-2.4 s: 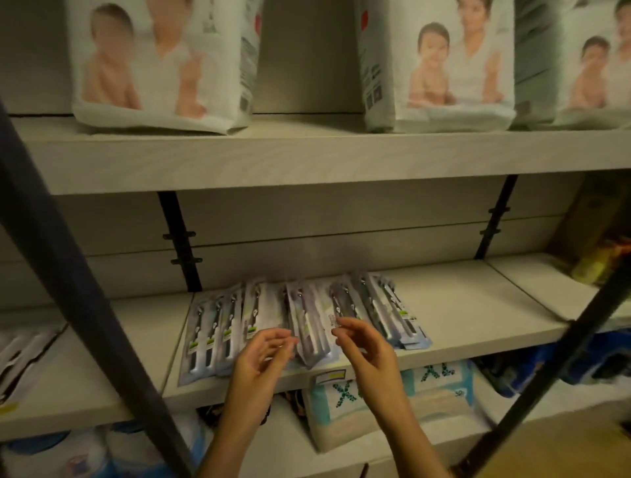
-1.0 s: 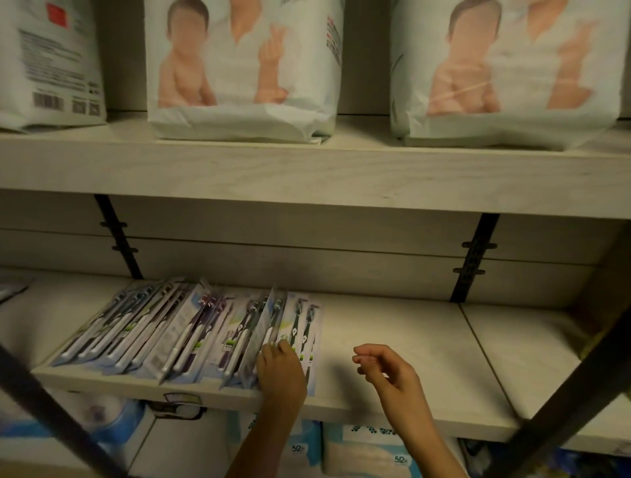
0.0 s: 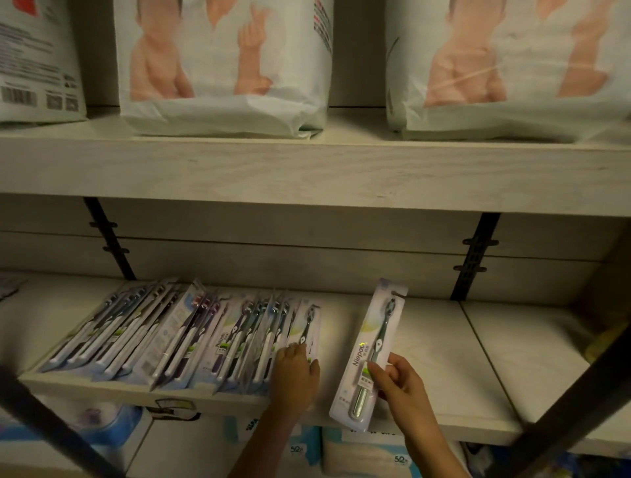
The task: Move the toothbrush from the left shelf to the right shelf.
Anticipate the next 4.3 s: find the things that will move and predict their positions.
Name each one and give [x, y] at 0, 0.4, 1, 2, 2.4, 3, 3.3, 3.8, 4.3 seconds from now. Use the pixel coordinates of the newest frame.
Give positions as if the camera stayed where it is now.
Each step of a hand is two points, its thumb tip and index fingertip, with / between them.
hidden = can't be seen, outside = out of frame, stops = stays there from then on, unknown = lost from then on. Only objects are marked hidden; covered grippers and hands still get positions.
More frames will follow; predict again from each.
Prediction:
green toothbrush pack: [368, 355] [374, 356] [396, 355] [471, 351] [479, 356] stops
green toothbrush pack: [306, 335] [306, 338] [329, 348] [414, 345] [434, 344] [456, 354] stops
green toothbrush pack: hidden hidden [294, 351] [294, 351] [294, 351] [294, 351] [294, 351] [294, 351] [310, 348]
left hand: [315, 355]/[304, 338] [310, 355]/[290, 337] [350, 358]/[324, 336] [416, 340]/[412, 336] [438, 340]/[430, 335] [378, 329]/[376, 324] [373, 333]/[371, 329] [342, 349]/[349, 350] [314, 367]/[300, 352]
right hand: [368, 366]/[369, 357] [373, 368]/[375, 357] [398, 365]/[398, 351] [476, 356]/[480, 349] [431, 369]/[449, 341] [457, 366]/[462, 365] [463, 365]/[469, 361] [442, 358]/[457, 349] [356, 364]/[359, 359]

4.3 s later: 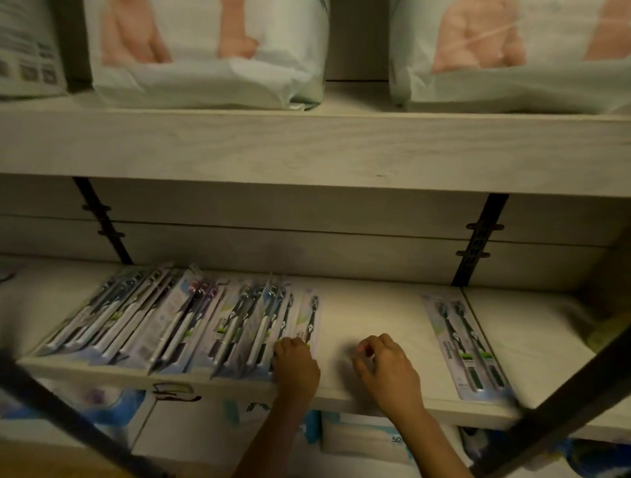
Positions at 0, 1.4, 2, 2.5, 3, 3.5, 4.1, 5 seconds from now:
green toothbrush pack: [309, 332] [356, 332] [363, 336] [367, 329] [417, 330] [436, 344] [442, 344] [442, 344]
green toothbrush pack: [283, 327] [281, 316] [309, 331] [318, 309] [355, 323] [375, 324] [384, 325] [421, 342]
left hand: [312, 352]/[298, 337] [291, 347]/[278, 323] [309, 344]/[301, 329] [324, 325]/[315, 316] [368, 332]/[360, 322] [389, 329]/[380, 324] [398, 327]/[390, 321] [364, 319]/[363, 312]
right hand: [354, 350]/[356, 345] [357, 338]/[359, 330] [365, 341]/[367, 333] [370, 337]/[370, 327] [420, 335]/[421, 325] [441, 343]/[442, 347] [428, 334]/[426, 335] [423, 349]/[430, 339]

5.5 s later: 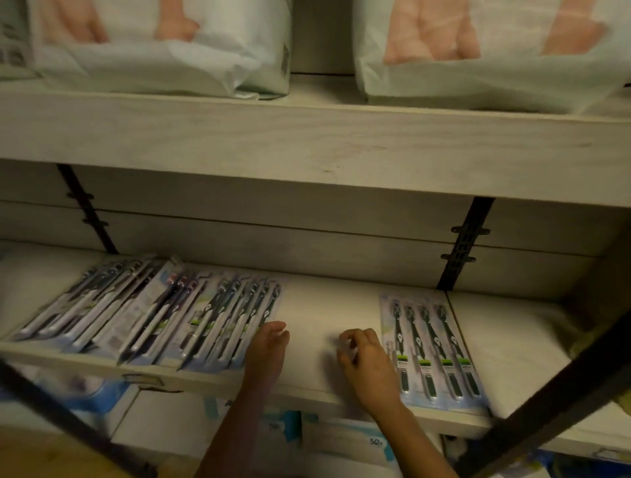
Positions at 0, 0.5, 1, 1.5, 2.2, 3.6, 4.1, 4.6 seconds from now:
green toothbrush pack: hidden [234, 317] [254, 295] [290, 326] [295, 328] [379, 343] stops
green toothbrush pack: hidden [248, 316] [248, 315] [248, 313] [256, 302] [327, 322] [355, 329] [363, 344]
left hand: [285, 332]/[287, 322] [243, 329]/[235, 316] [253, 320]/[246, 291] [256, 331]/[246, 318] [262, 327]/[246, 303] [338, 346]/[318, 323] [358, 359]/[338, 331] [304, 335]/[296, 322]
right hand: [337, 347]/[338, 333] [270, 336]/[268, 333] [264, 312]/[267, 308] [292, 330]/[296, 322] [297, 330]/[300, 320] [388, 338]/[390, 333] [352, 336]/[357, 349] [362, 335]/[368, 339]

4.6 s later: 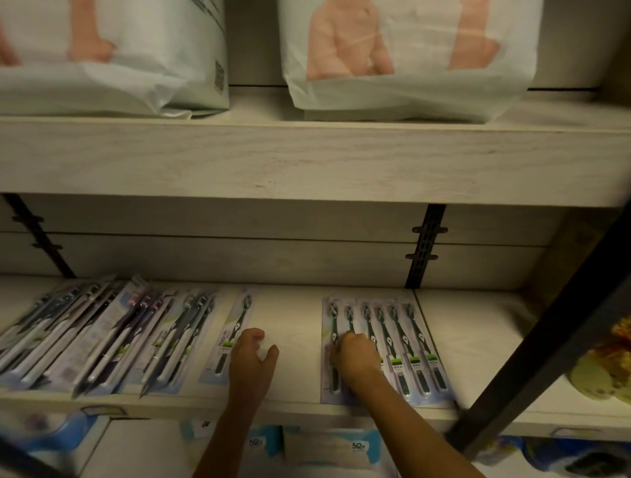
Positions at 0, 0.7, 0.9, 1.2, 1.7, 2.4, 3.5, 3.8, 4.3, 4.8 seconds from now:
green toothbrush pack: [233, 335] [234, 332] [235, 330] [240, 335] [243, 320] [241, 350] [313, 339] [318, 349] [319, 343] [319, 343]
green toothbrush pack: hidden hidden hidden hidden hidden [175, 335] [228, 319] [239, 327] [265, 331] [294, 339]
left hand: [274, 347]/[265, 334] [248, 351]/[228, 338] [242, 350]/[226, 335] [235, 361]/[221, 345] [232, 353]/[226, 333] [174, 349]/[164, 344] [241, 333]/[227, 339] [252, 339]/[237, 338] [275, 346]/[263, 345] [240, 339]/[250, 345]
right hand: [333, 341]/[340, 344] [300, 354]/[292, 350] [273, 345]/[264, 342] [263, 353]/[255, 348] [230, 336]/[231, 337] [244, 351]/[240, 349] [317, 333]/[321, 332] [327, 338]/[330, 337] [295, 346]/[290, 349] [285, 354]/[293, 349]

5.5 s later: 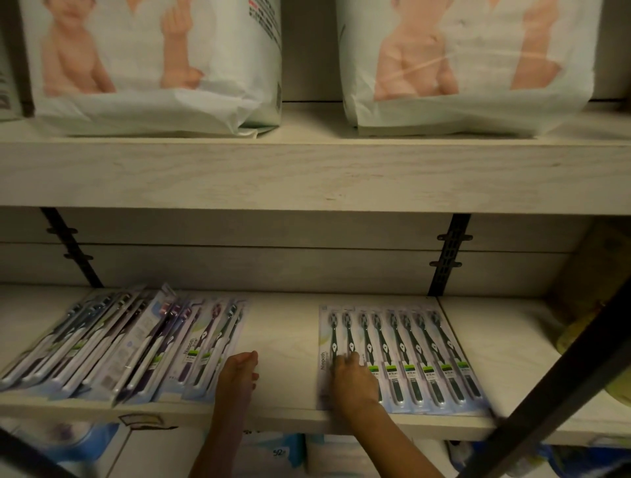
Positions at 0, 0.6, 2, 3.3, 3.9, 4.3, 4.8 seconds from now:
green toothbrush pack: [216, 345] [216, 345] [238, 342] [283, 357] [307, 346] [315, 353] [319, 350]
green toothbrush pack: [227, 348] [227, 348] [227, 348] [235, 328] [253, 336] [253, 334] [257, 330]
left hand: [252, 355]/[255, 358] [210, 358]/[214, 364] [225, 376]/[212, 356] [238, 354]/[225, 338] [263, 357]/[241, 341] [263, 356]/[240, 341] [268, 357]/[247, 338]
right hand: [335, 376]/[340, 354] [284, 377]/[283, 361] [227, 351]/[228, 349] [274, 358]/[276, 355] [301, 344]/[311, 345] [316, 346]/[324, 345] [270, 356]/[259, 362]

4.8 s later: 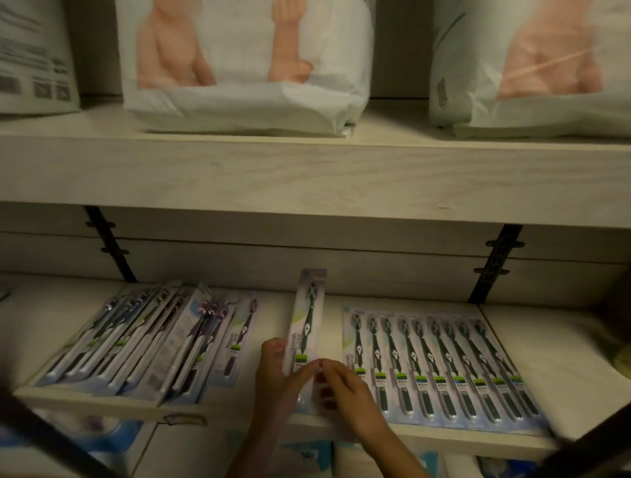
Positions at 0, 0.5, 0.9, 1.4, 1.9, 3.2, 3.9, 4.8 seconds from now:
green toothbrush pack: [306, 335] [318, 351] [333, 358] [329, 347] stops
purple toothbrush pack: hidden hidden hidden hidden [183, 346] [257, 348] [295, 360] [313, 354]
left hand: [318, 364]/[297, 343] [273, 368]/[259, 335] [263, 358]/[250, 332] [238, 370]/[235, 353] [166, 350]/[164, 334] [225, 376]/[231, 365] [252, 357]/[239, 349] [240, 366]/[223, 343]
right hand: [321, 363]/[310, 369] [314, 352]/[322, 364] [335, 356]/[341, 369] [292, 361]/[285, 364] [224, 366]/[213, 366] [252, 354]/[252, 347] [291, 366]/[298, 357] [314, 353]/[320, 351]

